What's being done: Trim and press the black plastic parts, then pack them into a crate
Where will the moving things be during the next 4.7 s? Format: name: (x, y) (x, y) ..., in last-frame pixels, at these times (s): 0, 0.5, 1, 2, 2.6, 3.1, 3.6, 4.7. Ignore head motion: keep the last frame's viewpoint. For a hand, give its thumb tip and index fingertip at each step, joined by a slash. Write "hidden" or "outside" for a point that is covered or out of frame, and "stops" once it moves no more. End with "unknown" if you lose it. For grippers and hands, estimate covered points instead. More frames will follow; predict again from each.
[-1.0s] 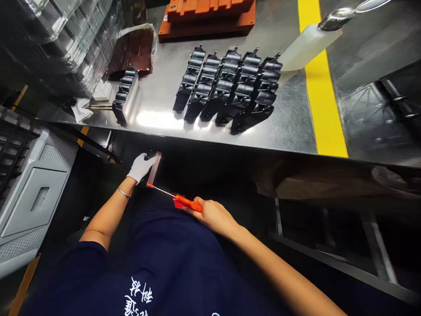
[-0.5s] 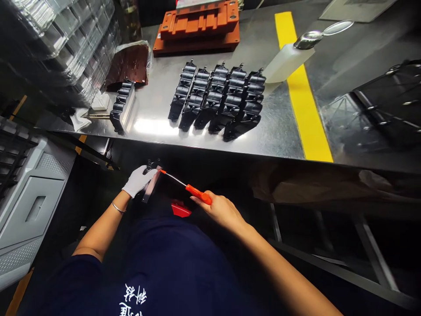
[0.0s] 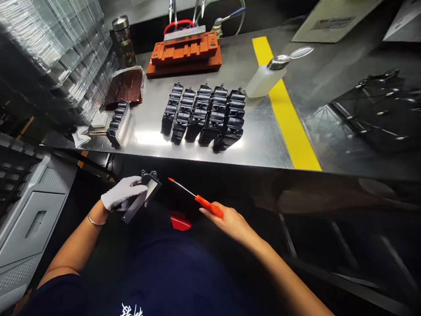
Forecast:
black plastic part: (141, 197) (161, 106) (160, 109) stops
black plastic part: (118, 124) (118, 124) (129, 144) (140, 196) (135, 193) (141, 191) stops
red air blow gun: (208, 206) (200, 220) (197, 215) (184, 226) (188, 209) (194, 210) (179, 220) (186, 202)
left hand: (148, 186)/(143, 189) (168, 100)/(166, 98) (136, 143)/(131, 128) (143, 182)/(146, 188) (140, 185)/(142, 183) (137, 190)/(143, 184) (147, 181)/(141, 182) (146, 181)/(144, 182)
right hand: (200, 208)/(208, 215) (195, 223)/(202, 230) (192, 216)/(200, 223) (179, 225)/(192, 230) (182, 213)/(192, 220) (186, 213)/(195, 221) (174, 223)/(184, 227) (181, 205)/(191, 210)

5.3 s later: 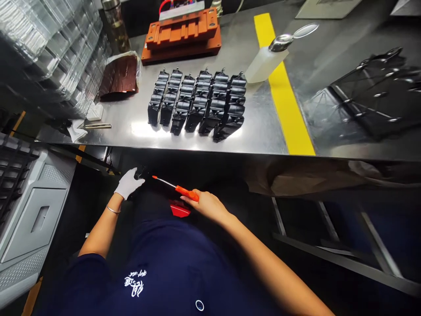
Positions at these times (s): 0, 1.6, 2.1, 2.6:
black plastic part: (140, 174) (145, 106) stops
red air blow gun: (187, 193) hidden (260, 198) (216, 232)

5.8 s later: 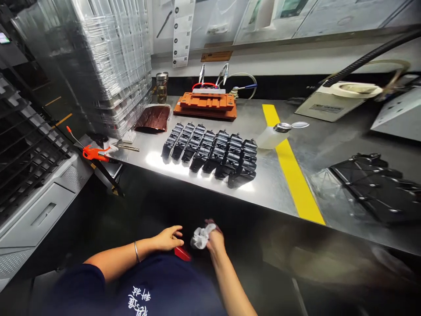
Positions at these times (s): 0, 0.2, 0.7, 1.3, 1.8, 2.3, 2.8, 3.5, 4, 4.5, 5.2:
amber film strip: hidden hidden hidden hidden hidden hidden hidden (155, 95) (154, 99) (213, 86) (264, 81)
left hand: (184, 245)/(186, 232) (180, 236)/(179, 233) (125, 137)/(115, 133) (158, 160)/(168, 146) (151, 139)/(152, 133) (152, 129)/(157, 128) (155, 118)/(157, 120) (154, 100)/(155, 103) (158, 105)/(160, 108) (143, 123)/(144, 126) (247, 88)/(245, 94)
right hand: (200, 213)/(197, 216) (182, 214)/(179, 218) (261, 205)/(259, 208) (252, 174)/(258, 165) (248, 156)/(242, 156) (224, 124)/(220, 130) (160, 120)/(158, 123) (152, 97)/(152, 100) (158, 98)/(156, 103) (224, 80)/(226, 85) (267, 84)/(260, 88)

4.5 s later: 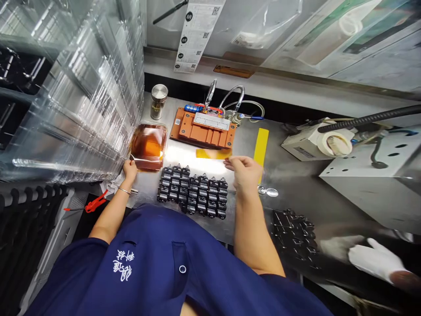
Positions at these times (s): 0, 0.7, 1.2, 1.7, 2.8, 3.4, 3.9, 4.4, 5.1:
amber film strip: (213, 154) (272, 164) (257, 150) (250, 152) (243, 158) (219, 122) (219, 122) (220, 122) (217, 127)
left hand: (135, 161)/(137, 162) (248, 134)/(245, 134) (264, 124)/(263, 127) (270, 126)/(268, 125) (243, 146)/(241, 153) (200, 124)/(196, 126) stops
right hand: (225, 155)/(226, 160) (263, 178)/(255, 178) (256, 165)/(247, 164) (254, 168)/(246, 170) (251, 162)/(244, 165) (233, 132)/(234, 133) (233, 132)/(235, 132) (232, 131)/(235, 133) (232, 152)/(232, 156)

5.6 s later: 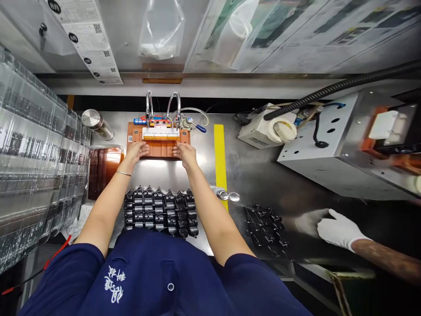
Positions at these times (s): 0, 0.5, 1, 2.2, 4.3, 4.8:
black plastic part: (191, 213) (191, 213) (191, 213) (160, 151) (161, 138) (162, 157)
blue-handled valve lever: (201, 128) (201, 128) (201, 128) (201, 128) (205, 120) (197, 123)
left hand: (146, 142)/(145, 143) (145, 139)/(144, 140) (145, 139)/(143, 140) (157, 162)/(158, 156) (164, 149)/(163, 142) (150, 162)/(140, 155)
right hand: (176, 142)/(178, 145) (177, 140)/(179, 142) (177, 140)/(179, 142) (166, 159)/(163, 149) (206, 122)/(204, 123) (174, 162)/(182, 146)

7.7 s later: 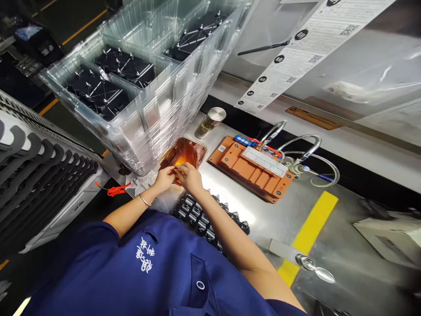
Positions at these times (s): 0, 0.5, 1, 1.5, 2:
amber film strip: (180, 164) (179, 168) (180, 175) (194, 175) (278, 218)
left hand: (177, 175)/(180, 169) (178, 178)/(181, 173) (185, 170)/(182, 172) (190, 174)/(186, 172) (170, 162)/(173, 164)
right hand: (176, 169)/(173, 167) (176, 172)/(174, 173) (184, 173)/(185, 176) (188, 178)/(188, 181) (303, 233)/(297, 234)

